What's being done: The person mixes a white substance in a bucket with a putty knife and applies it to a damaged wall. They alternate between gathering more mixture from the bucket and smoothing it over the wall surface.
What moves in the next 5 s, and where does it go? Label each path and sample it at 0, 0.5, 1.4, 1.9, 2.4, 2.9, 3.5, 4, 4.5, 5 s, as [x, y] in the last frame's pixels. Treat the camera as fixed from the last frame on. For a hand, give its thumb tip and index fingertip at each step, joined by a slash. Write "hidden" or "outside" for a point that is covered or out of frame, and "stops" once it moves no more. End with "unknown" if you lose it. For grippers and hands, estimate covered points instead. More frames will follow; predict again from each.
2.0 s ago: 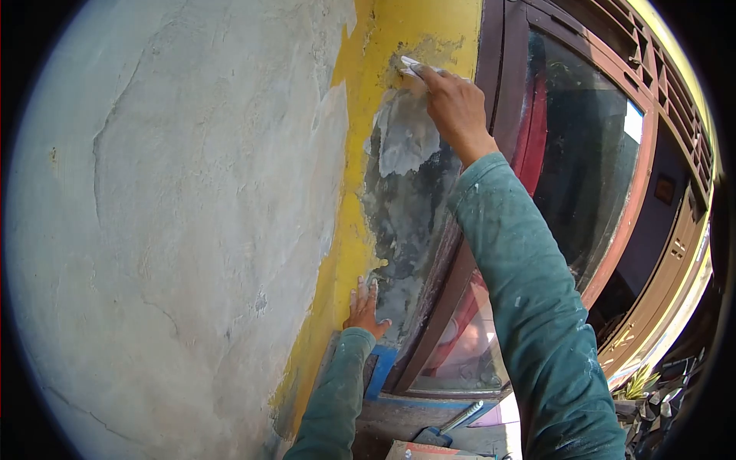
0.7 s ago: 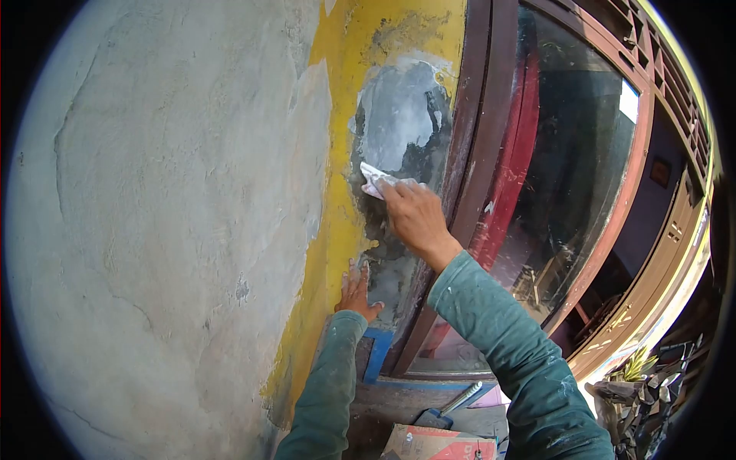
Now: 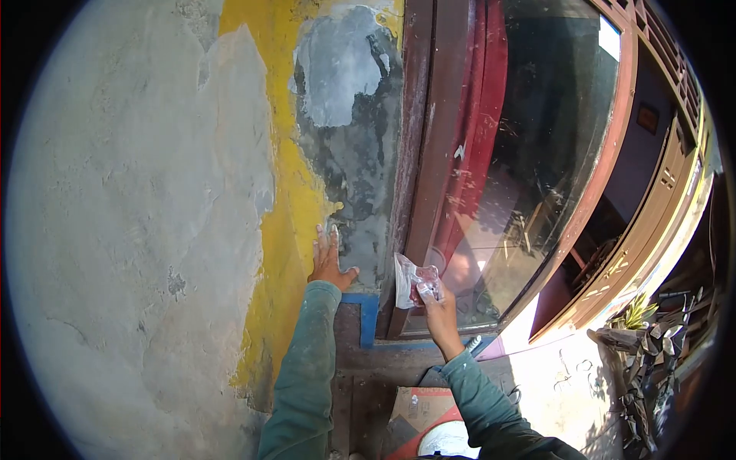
red putty scraper with white residue: [415, 282] [495, 403] [464, 449] [465, 448] [466, 446] [465, 447] [470, 421] [465, 416] [457, 414] [454, 422]
round white bucket lid with putty: [449, 445] [449, 445] [449, 445] [449, 445] [449, 445] [451, 447] [445, 408] [447, 404] [453, 400] [446, 407]
left hand: [355, 270]/[332, 227] [360, 282]/[342, 253] [398, 452]/[386, 444] [389, 455]/[379, 448] [403, 454]/[392, 448] [419, 450]/[411, 444] [412, 415]/[405, 410] [416, 418]/[407, 412] [429, 421]/[419, 418] [413, 428]/[404, 425]
right hand: [420, 288]/[417, 277] [498, 408]/[498, 403] [464, 459]/[460, 454] [465, 458]/[461, 452] [464, 455]/[460, 449] [471, 452]/[469, 445] [473, 423]/[472, 419] [469, 416]/[469, 414] [458, 418]/[461, 413] [462, 424]/[459, 421]

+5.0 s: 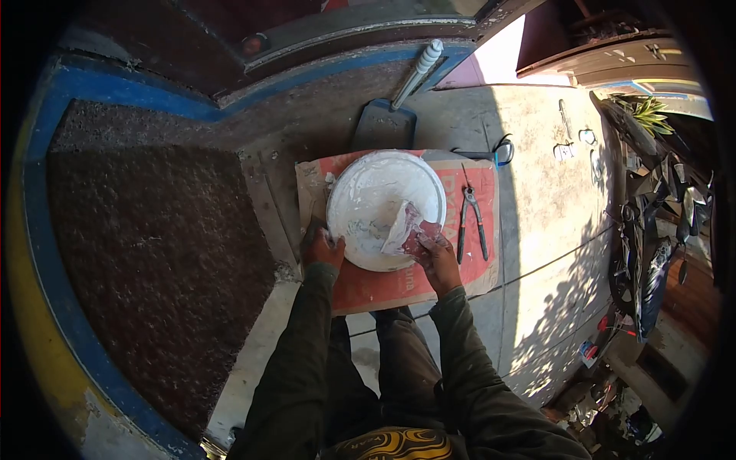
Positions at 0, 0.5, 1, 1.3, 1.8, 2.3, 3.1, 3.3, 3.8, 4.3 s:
round white bucket lid with putty: [385, 210] [354, 245] stops
left hand: [342, 240]/[328, 235] [267, 230]/[248, 214] unknown

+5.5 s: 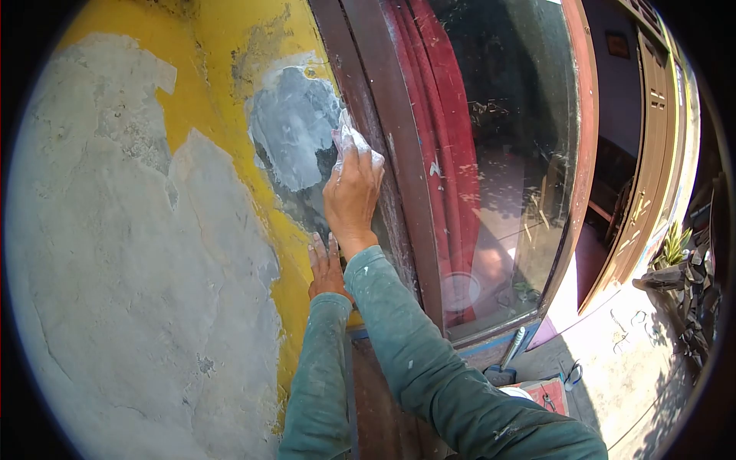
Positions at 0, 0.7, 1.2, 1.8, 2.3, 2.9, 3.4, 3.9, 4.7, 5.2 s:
red putty scraper with white residue: [351, 139] [330, 141] [320, 168] [357, 186] [351, 190] [343, 94] [303, 98] [345, 215] [376, 192] [360, 174]
right hand: [339, 168]/[349, 139] [324, 168]/[331, 142] [316, 195]/[319, 166] [344, 215]/[350, 189] [335, 216]/[345, 189] [355, 111]/[348, 88] [325, 115]/[314, 102] [357, 241]/[347, 219] [374, 200]/[376, 178] [351, 203]/[351, 173]

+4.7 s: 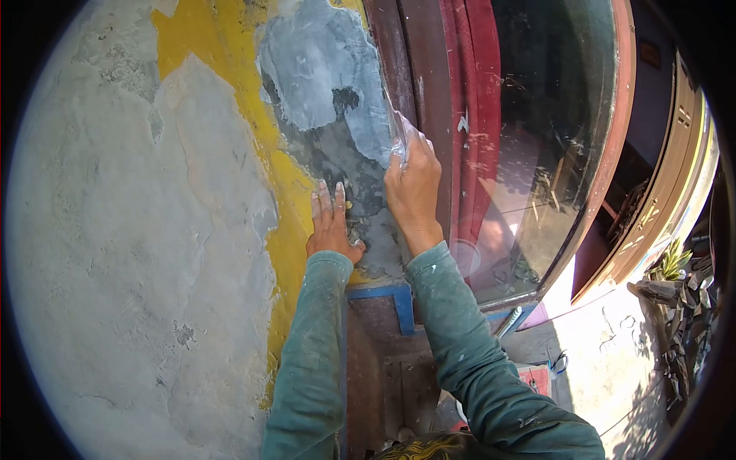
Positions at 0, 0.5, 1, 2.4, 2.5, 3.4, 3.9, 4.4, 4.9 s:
red putty scraper with white residue: [400, 138] [385, 115] [363, 97] [376, 57] [363, 57] [401, 153] [376, 150] [381, 136] [401, 156]
left hand: [358, 245]/[337, 185] [360, 244]/[338, 184] [364, 242]/[341, 188] [361, 239]/[338, 190] [357, 238]/[338, 190] [367, 239]/[341, 186] [362, 232]/[337, 185] [356, 229]/[335, 188] [368, 235]/[341, 187]
right hand: [398, 147]/[402, 122] [372, 147]/[375, 111] [356, 128]/[363, 93] [354, 85]/[361, 51] [353, 90]/[360, 59] [377, 177]/[394, 146] [359, 175]/[375, 142] [367, 157]/[377, 128] [383, 176]/[398, 147]

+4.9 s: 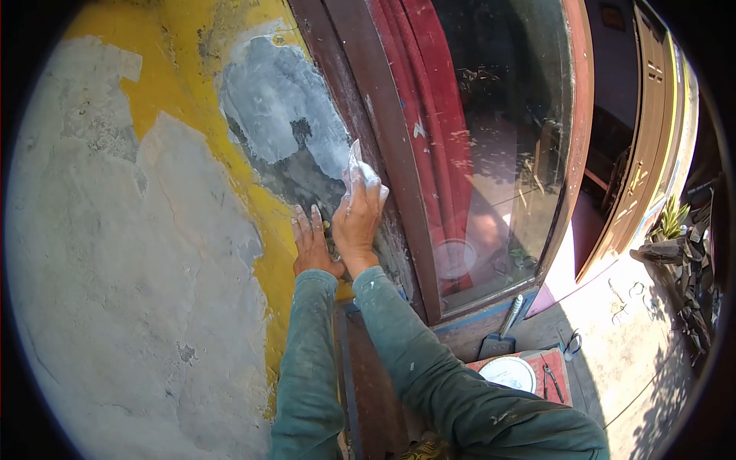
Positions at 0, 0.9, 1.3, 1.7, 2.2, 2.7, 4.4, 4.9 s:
red putty scraper with white residue: [360, 172] [348, 131] [250, 44] [293, 123] [351, 199] [398, 259] hidden hidden
left hand: [347, 249]/[315, 209] [344, 257]/[312, 208] [343, 262]/[311, 209] [341, 261]/[310, 210] [343, 260]/[312, 207] [333, 259]/[314, 206] unknown
right hand: [348, 194]/[355, 165] [338, 156]/[342, 123] [270, 57]/[257, 46] [314, 133]/[296, 127] [364, 220]/[351, 195] [401, 269]/[399, 256] unknown

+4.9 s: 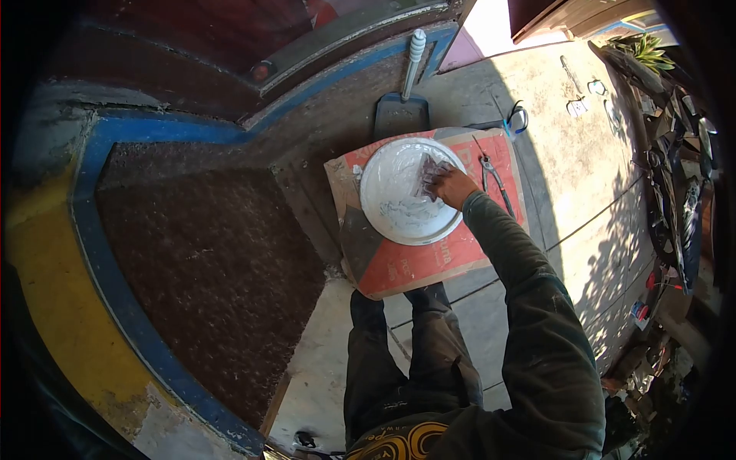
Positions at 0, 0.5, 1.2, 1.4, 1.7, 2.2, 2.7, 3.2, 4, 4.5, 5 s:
red putty scraper with white residue: hidden [453, 198] [438, 225] [258, 191] hidden hidden hidden [33, 142] hidden hidden hidden

